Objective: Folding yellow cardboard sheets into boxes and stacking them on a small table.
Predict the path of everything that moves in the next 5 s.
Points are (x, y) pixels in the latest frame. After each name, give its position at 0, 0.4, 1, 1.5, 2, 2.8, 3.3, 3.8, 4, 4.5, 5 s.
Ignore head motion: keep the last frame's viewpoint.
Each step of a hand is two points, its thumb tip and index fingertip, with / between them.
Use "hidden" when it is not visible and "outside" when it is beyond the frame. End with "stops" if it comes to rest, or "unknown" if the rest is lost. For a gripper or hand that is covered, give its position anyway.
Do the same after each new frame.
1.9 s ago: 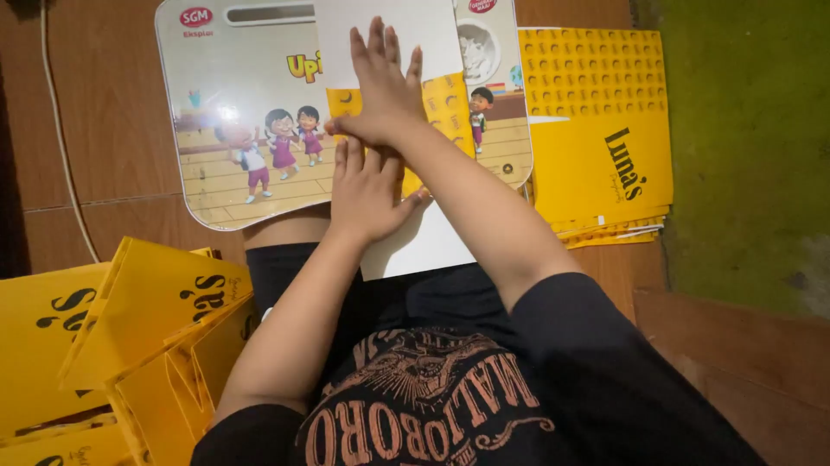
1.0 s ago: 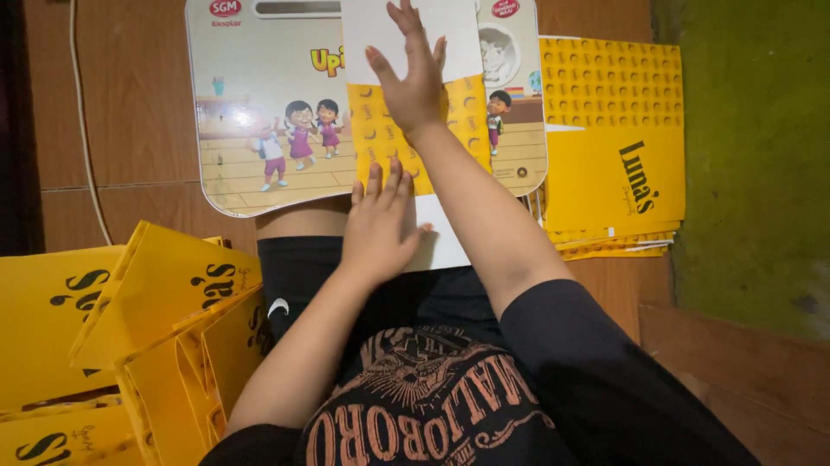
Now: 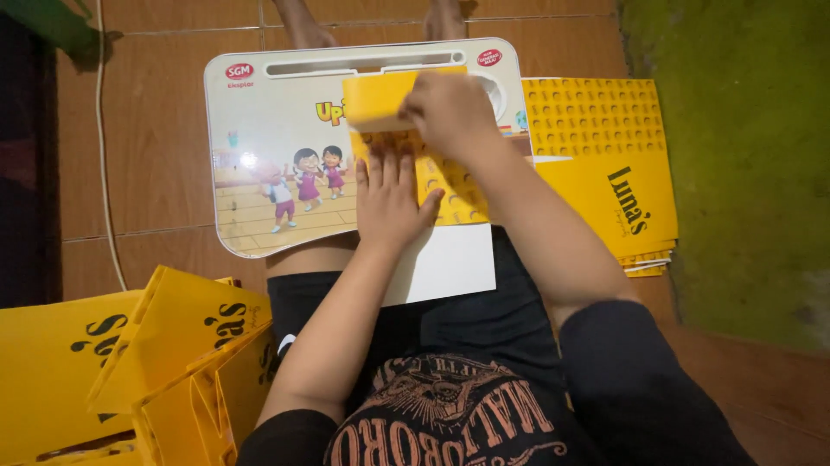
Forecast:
yellow Luna's cardboard box: (418, 179) (420, 181) (421, 175) (421, 167) (421, 167) (421, 173) (416, 155) (412, 148) (417, 143) (424, 138) (422, 129)
left hand: (439, 189)/(403, 153) (425, 187)/(412, 180) (400, 142)/(377, 118) (401, 138)/(378, 111) (402, 141)/(366, 105) (403, 142)/(372, 108) (397, 143)/(399, 129) (411, 142)/(399, 132) (442, 218)/(415, 154) (409, 206)/(428, 164) (416, 182)/(422, 147)
right hand: (408, 109)/(408, 110) (423, 175)/(422, 174) (410, 173)/(397, 135) (319, 70)/(330, 19) (442, 51)/(486, 9) (430, 223)/(449, 160) (452, 216)/(461, 203) (428, 181)/(445, 141) (432, 217)/(423, 187) (453, 201)/(423, 184) (442, 191)/(417, 174)

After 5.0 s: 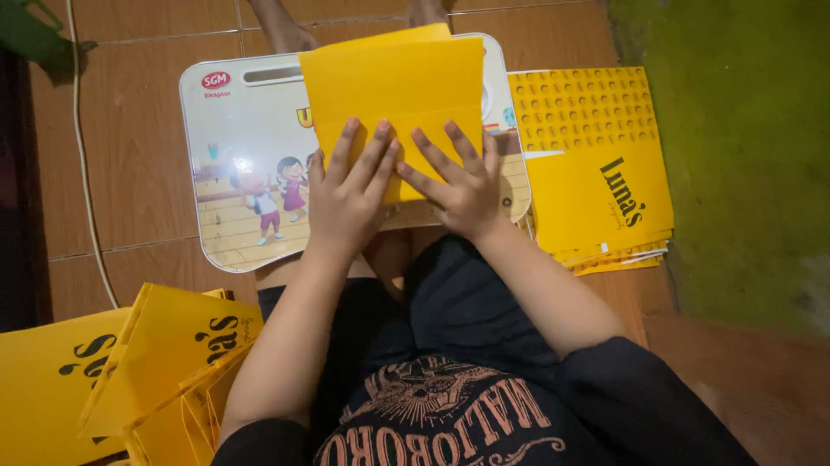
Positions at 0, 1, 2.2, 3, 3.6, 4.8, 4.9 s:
yellow Luna's cardboard box: (396, 119) (369, 104) (366, 109) (370, 104) (378, 107) (389, 118) (387, 119)
left hand: (394, 174)/(397, 138) (373, 171)/(348, 114) (362, 144)/(326, 106) (280, 146)/(285, 141) (324, 142)/(307, 146) (411, 159)/(385, 120) (409, 155)/(383, 117)
right hand: (419, 183)/(393, 166) (364, 245)/(365, 184) (432, 216)/(441, 166) (382, 214)/(384, 161) (384, 217)/(398, 159) (407, 161)/(413, 112) (391, 119)/(407, 70)

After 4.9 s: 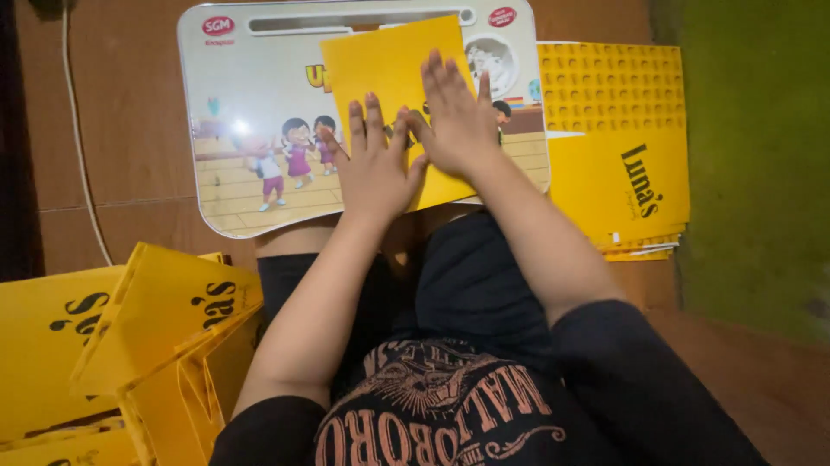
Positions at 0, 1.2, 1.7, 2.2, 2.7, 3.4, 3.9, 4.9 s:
yellow Luna's cardboard box: (405, 116) (404, 121) (414, 164) (266, 308) outside outside (259, 413) (259, 413)
yellow Luna's cardboard box: (612, 140) (612, 140) (612, 140) (612, 140) (612, 140) (612, 140) (612, 140) (667, 169)
left hand: (424, 154)/(400, 111) (415, 148)/(407, 114) (386, 196)/(345, 165) (309, 292)/(245, 268) outside (195, 444)/(100, 443) (390, 225)/(352, 174) (690, 110)/(702, 70)
right hand: (408, 114)/(429, 63) (466, 126)/(488, 80) (470, 175)/(490, 156) (385, 236)/(378, 186) (228, 367)/(191, 356) (250, 353)/(207, 332) (396, 223)/(381, 195) (618, 263)/(670, 269)

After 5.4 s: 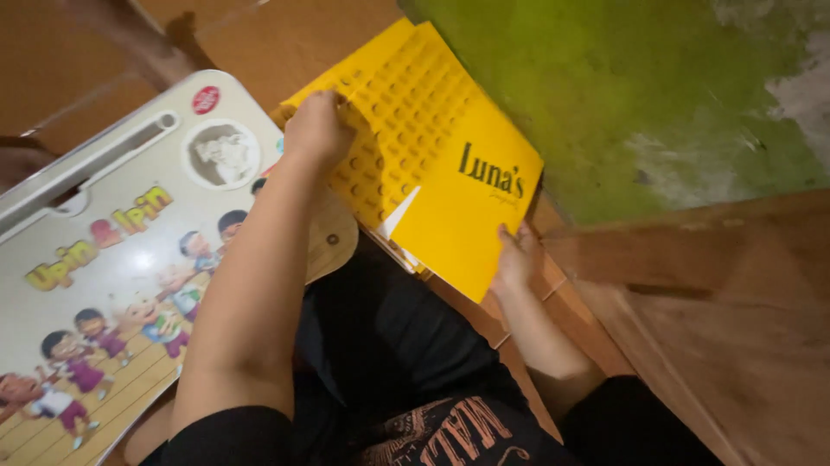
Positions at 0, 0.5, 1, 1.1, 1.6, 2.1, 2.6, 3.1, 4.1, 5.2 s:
yellow Luna's cardboard box: (421, 155) (292, 67) (168, 258) (158, 268) (146, 271) (123, 243) (86, 254) (67, 260) (82, 263) (84, 263)
left hand: (342, 135)/(340, 106) outside (5, 363)/(15, 334) (58, 338)/(20, 327) (221, 338)/(223, 302) (207, 323)/(213, 301) (148, 292)/(150, 276) (109, 305)/(100, 281) (67, 350)/(61, 327) (47, 362)/(37, 345)
right hand: (504, 228)/(508, 215) (429, 124)/(426, 102) (266, 188)/(253, 186) (249, 235)/(233, 227) (253, 284)/(238, 268) (239, 337)/(226, 337) (200, 311)/(165, 270) (129, 298)/(140, 300) (144, 288)/(126, 305) (149, 296)/(132, 302)

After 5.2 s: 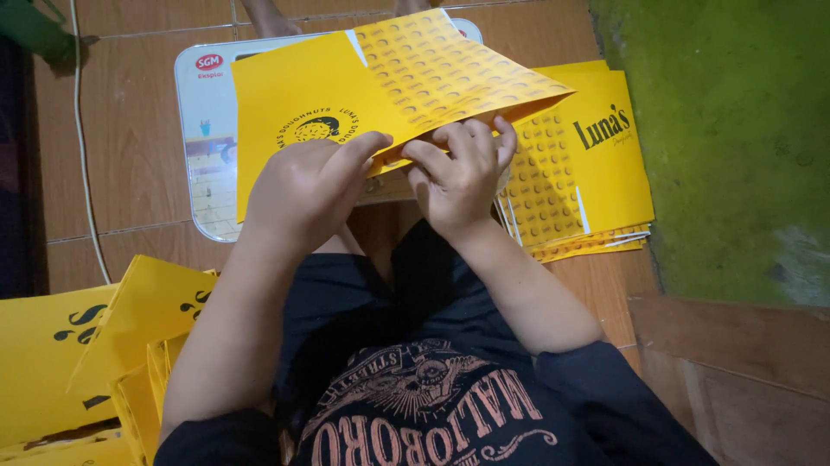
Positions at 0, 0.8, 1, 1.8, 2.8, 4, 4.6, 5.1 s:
yellow Luna's cardboard box: (386, 104) (386, 104) (386, 103) (384, 105) (371, 112) (380, 92) (367, 68) (360, 87)
left hand: (362, 157)/(380, 138) (361, 158)/(379, 139) (360, 160)/(378, 140) (361, 158)/(381, 133) (380, 164)/(397, 145) (383, 120)/(402, 72) (263, 165)/(300, 150) (362, 186)/(311, 136)
right hand: (417, 155)/(406, 152) (418, 156)/(407, 156) (419, 158)/(408, 157) (422, 175)/(407, 169) (393, 203)/(403, 177) (435, 202)/(459, 151) (507, 124)/(479, 112) (457, 201)/(453, 169)

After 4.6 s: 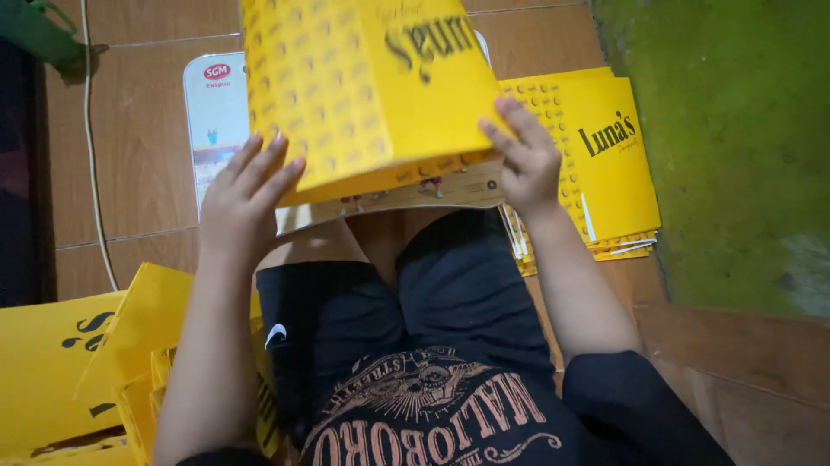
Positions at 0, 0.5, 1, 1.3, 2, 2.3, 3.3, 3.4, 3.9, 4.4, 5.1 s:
yellow Luna's cardboard box: (370, 84) (363, 101) (360, 109) (359, 115) (350, 114) (343, 115) (340, 110) (342, 110) (347, 110) (428, 98) (460, 113)
left hand: (269, 176)/(304, 162) (364, 196)/(315, 148) (407, 191)/(376, 142) (407, 187)/(374, 144) (307, 189)/(266, 159) (295, 194)/(250, 163) (286, 191)/(247, 162) (296, 192)/(252, 162) (281, 179)/(121, 107) (396, 156)/(300, 24) (395, 139)/(417, 64)
right hand: (504, 136)/(477, 125) (457, 211)/(452, 180) (409, 114)/(425, 61) (395, 17)/outside (442, 187)/(449, 141) (317, 242)/(295, 191) (425, 220)/(422, 157) (434, 223)/(432, 163) (497, 133)/(490, 122) (475, 101)/(529, 74) (463, 71)/(552, 87)

